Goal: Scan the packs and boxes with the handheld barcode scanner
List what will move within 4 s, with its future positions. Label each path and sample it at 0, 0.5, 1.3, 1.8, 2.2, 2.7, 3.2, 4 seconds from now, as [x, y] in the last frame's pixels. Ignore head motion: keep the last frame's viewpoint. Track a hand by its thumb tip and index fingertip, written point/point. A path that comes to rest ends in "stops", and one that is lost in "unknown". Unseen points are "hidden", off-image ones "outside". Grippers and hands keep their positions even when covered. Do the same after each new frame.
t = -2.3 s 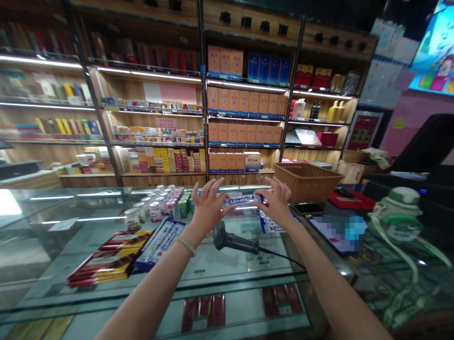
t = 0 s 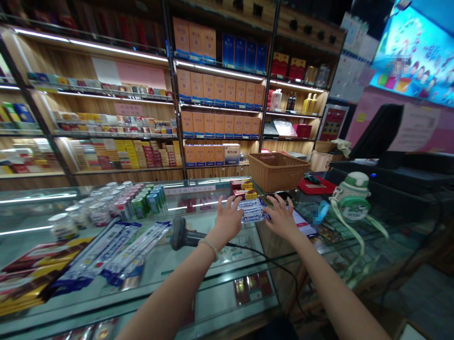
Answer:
left hand: [239, 221]/[242, 217] [239, 217]/[242, 213] [239, 218]/[242, 212] [241, 219]/[245, 204] [242, 222]/[243, 202] [231, 213]/[229, 193] [193, 212]/[191, 194] [140, 227]/[140, 211]
right hand: [267, 217]/[264, 214] [266, 214]/[263, 209] [266, 213]/[262, 208] [260, 215]/[259, 203] [258, 217]/[257, 201] [247, 211]/[245, 195] [225, 209]/[224, 195] [181, 216]/[179, 200]

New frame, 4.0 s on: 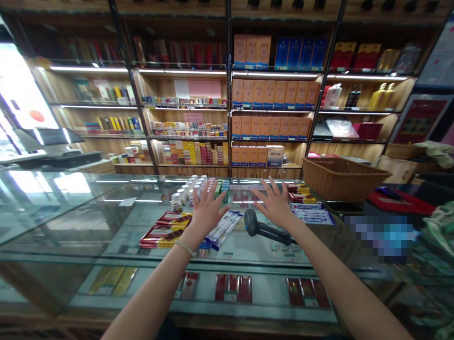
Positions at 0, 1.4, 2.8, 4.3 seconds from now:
blue and white candy pack: [222, 228] [222, 228] [222, 219] [242, 196]
left hand: [227, 207]/[225, 194] [224, 240]/[219, 232] [213, 229]/[213, 230] [229, 196]/[228, 198]
right hand: [255, 203]/[252, 190] [236, 225]/[232, 218] [235, 213]/[234, 215] [256, 193]/[255, 196]

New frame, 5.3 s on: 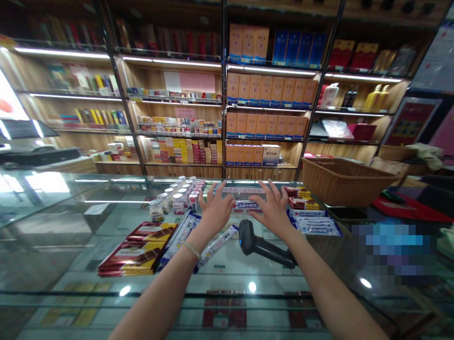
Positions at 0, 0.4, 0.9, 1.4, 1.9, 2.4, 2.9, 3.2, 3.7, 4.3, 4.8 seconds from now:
black handheld barcode scanner: [264, 247] [264, 247] [264, 247] [264, 247] [264, 247] [264, 247] [264, 247] [264, 247] [264, 247] [259, 244] [263, 238]
left hand: [231, 201]/[232, 204] [234, 203]/[235, 201] [237, 211]/[236, 203] [237, 209]/[236, 204] [239, 210]/[234, 211] [239, 212]/[240, 204] [235, 209]/[237, 203] [236, 210]/[237, 203] [231, 208]/[232, 202] stops
right hand: [250, 212]/[250, 200] [251, 209]/[252, 203] [251, 210]/[252, 203] [252, 210]/[251, 203] [253, 207]/[253, 206] [254, 207]/[253, 207] [252, 211]/[254, 201] [252, 210]/[253, 202] [252, 246]/[256, 222] [255, 249]/[259, 239] [263, 246]/[263, 232]

